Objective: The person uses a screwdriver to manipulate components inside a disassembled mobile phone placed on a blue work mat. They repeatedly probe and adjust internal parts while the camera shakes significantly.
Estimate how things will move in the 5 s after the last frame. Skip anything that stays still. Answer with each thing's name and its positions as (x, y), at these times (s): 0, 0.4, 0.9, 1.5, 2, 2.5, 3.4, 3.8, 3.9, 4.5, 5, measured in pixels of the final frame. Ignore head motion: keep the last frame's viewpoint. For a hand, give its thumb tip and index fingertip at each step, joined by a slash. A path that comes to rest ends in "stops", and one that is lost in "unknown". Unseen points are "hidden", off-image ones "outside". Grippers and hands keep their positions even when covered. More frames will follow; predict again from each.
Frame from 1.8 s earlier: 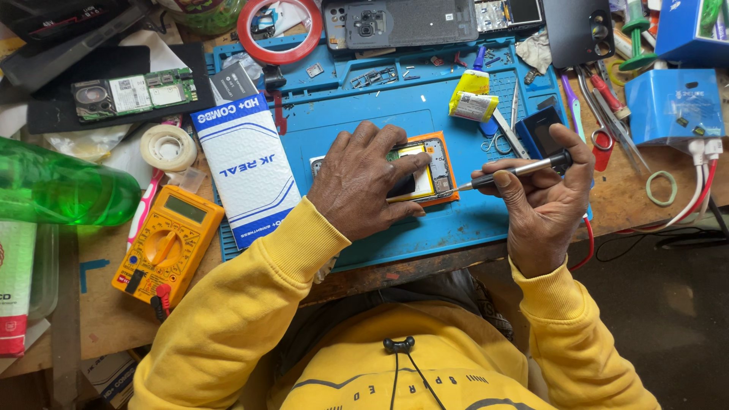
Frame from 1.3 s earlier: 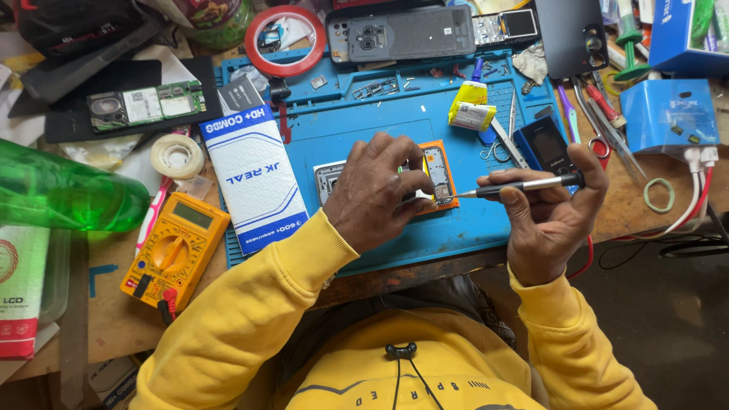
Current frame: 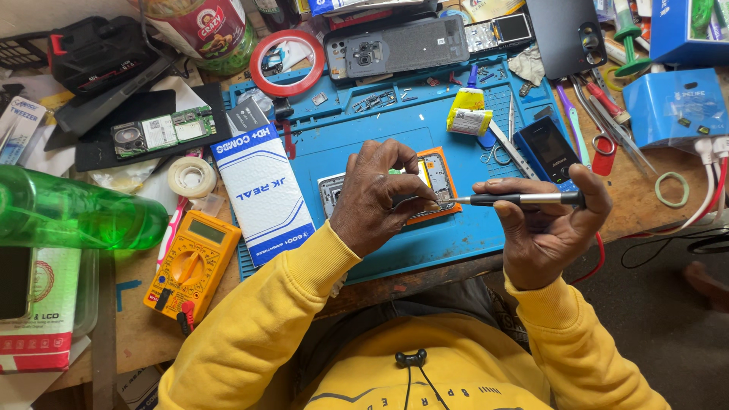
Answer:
silver and black precision screwdriver: (515, 199) (515, 201) (503, 207) (484, 207) (459, 200) (466, 182) (462, 181) (502, 134) (479, 77) (336, 47) (309, 61)
opened smartphone with exposed yellow-edged battery: (385, 191) (385, 192) (380, 192) (378, 192) (376, 190) (378, 191) (374, 189) (374, 192) (374, 191) stops
left hand: (433, 212)/(433, 201) (436, 218)/(435, 198) (414, 230)/(413, 160) (412, 232)/(410, 162) (411, 229)/(417, 164) (411, 225)/(414, 167) (409, 221)/(424, 183) (405, 222)/(419, 181) (404, 225)/(420, 174) (403, 221)/(403, 166) (403, 220)/(403, 166)
right hand: (497, 205)/(571, 172) (499, 207)/(574, 173) (485, 213)/(546, 181) (460, 216)/(493, 178) (449, 206)/(460, 170) (438, 193)/(449, 150) (440, 192)/(455, 149) (468, 140)/(514, 84) (448, 96)/(496, 29) (328, 66)/(326, 1) (309, 75)/(301, 13)

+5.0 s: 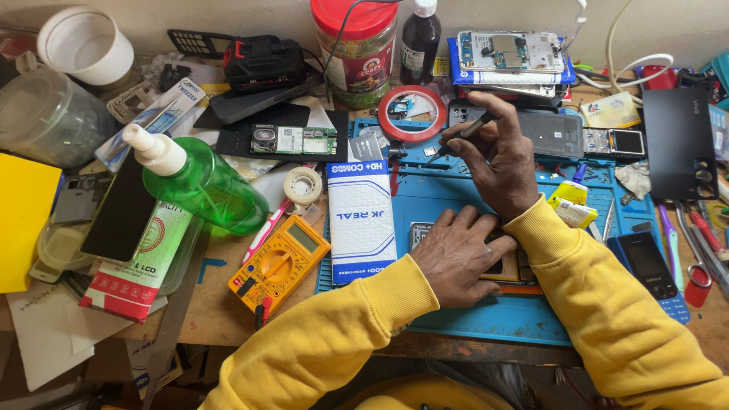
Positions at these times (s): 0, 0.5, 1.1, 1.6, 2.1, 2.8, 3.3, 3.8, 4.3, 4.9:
silver and black precision screwdriver: (461, 134) (604, 211) (661, 283) (661, 288) (630, 284) (624, 286) (612, 284) (609, 281) (611, 304) (610, 290)
opened smartphone with exposed yellow-edged battery: (470, 253) (475, 267) (487, 256) (491, 260) (481, 261) (477, 255) (475, 253) (475, 251) (476, 275) (476, 255)
left hand: (494, 295)/(509, 246) (493, 250)/(495, 235) (566, 277)/(573, 265) (545, 245)/(565, 239) (514, 257)/(525, 238) (507, 284)/(525, 258) (509, 284)/(525, 260) (509, 291)/(532, 270) (518, 321)/(537, 309) (501, 302)/(528, 238)
right hand: (454, 144)/(474, 98) (587, 212)/(655, 182) (650, 278)/(727, 268) (641, 281)/(719, 271) (612, 280)/(681, 263) (620, 276)/(675, 264) (603, 276)/(658, 260) (600, 274)/(655, 258) (603, 292)/(659, 272) (596, 287)/(660, 273)

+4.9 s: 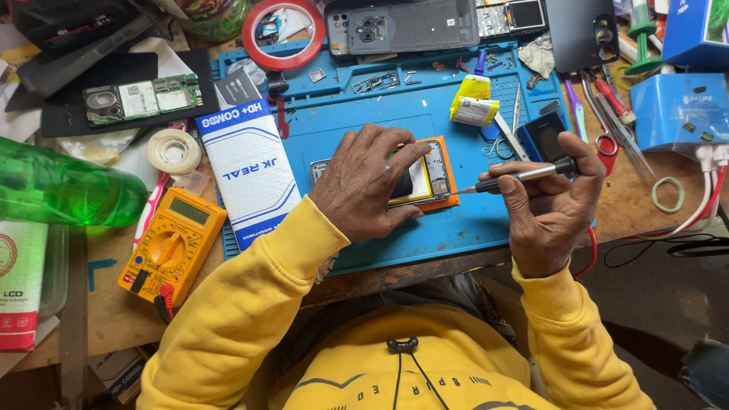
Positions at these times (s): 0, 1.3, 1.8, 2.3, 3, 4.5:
silver and black precision screwdriver: (516, 178) (489, 176) (468, 180) (471, 188) (529, 153) (502, 131)
left hand: (416, 221)/(427, 145) (403, 223)/(430, 181) (404, 218)/(434, 173) (406, 216)/(433, 175) (408, 227)/(420, 144) (406, 220)/(431, 161)
right hand: (503, 178)/(558, 146) (464, 187)/(476, 148) (459, 189)/(472, 142) (469, 191)/(486, 147) (512, 153)/(568, 113) (488, 127)/(542, 79)

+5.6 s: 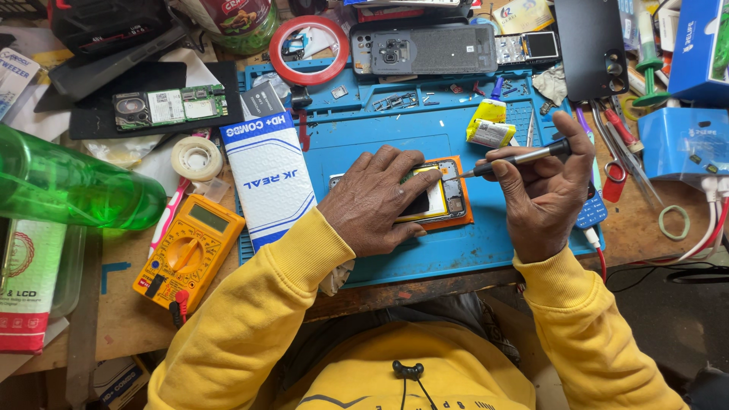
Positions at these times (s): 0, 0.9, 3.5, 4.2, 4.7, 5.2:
silver and black precision screwdriver: (516, 159) (517, 161) (478, 174) (490, 191) (492, 168) (486, 181)
opened smartphone with exposed yellow-edged battery: (398, 195) (396, 194) (405, 210) stops
right hand: (495, 161)/(551, 123) (499, 160)/(557, 125) (459, 177)/(478, 142) (471, 198)/(492, 157) (479, 179)/(500, 130) (477, 180)/(488, 134)

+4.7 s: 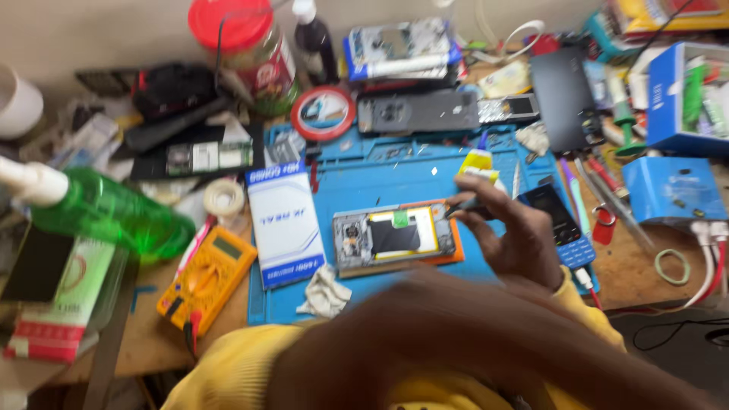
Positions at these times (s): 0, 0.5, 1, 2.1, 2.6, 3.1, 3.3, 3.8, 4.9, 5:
silver and black precision screwdriver: (465, 206) (460, 217) (466, 204) (465, 207) (481, 162) (368, 121) (357, 125) (376, 122) (539, 214) (538, 215)
opened smartphone with exposed yellow-edged battery: (394, 237) (394, 237) (403, 240) (406, 236) (403, 242) (376, 229) (376, 229) (376, 229) (405, 235) (403, 237)
left hand: (432, 340)/(439, 261) (408, 265)/(410, 199) (383, 274)/(384, 209) (381, 274)/(384, 208) (381, 265)/(382, 208) (221, 174)/(239, 143) (218, 171)/(242, 142) (238, 173)/(246, 144) (465, 231)/(471, 220) (468, 231)/(472, 225)
right hand: (457, 217)/(465, 174) (455, 217)/(457, 177) (448, 215)/(452, 168) (452, 219)/(460, 176) (454, 175)/(481, 113) (363, 135)/(364, 85) (356, 138)/(357, 90) (375, 130)/(381, 80) (537, 214)/(580, 178) (540, 214)/(583, 178)

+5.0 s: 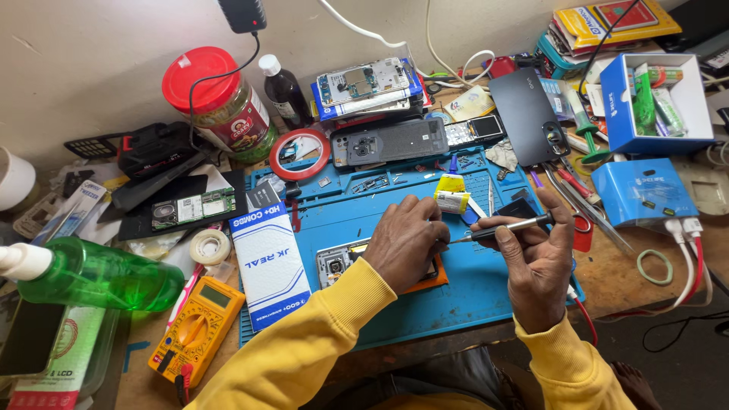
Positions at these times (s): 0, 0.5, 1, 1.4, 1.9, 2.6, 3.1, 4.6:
silver and black precision screwdriver: (501, 229) (508, 231) (493, 232) (491, 225) (489, 226) (483, 222) (481, 223) (433, 223)
left hand: (440, 250)/(443, 242) (410, 232)/(421, 220) (394, 236)/(402, 220) (399, 244)/(402, 227) (398, 244)/(399, 227) (399, 248)/(401, 231) (403, 251)/(403, 230) (406, 292)/(403, 226)
right hand: (502, 227)/(538, 188) (501, 232)/(537, 193) (488, 233)/(520, 194) (489, 226)/(522, 187) (486, 224)/(519, 186) (481, 223)/(514, 183) (479, 224)/(513, 184) (423, 229)/(421, 190)

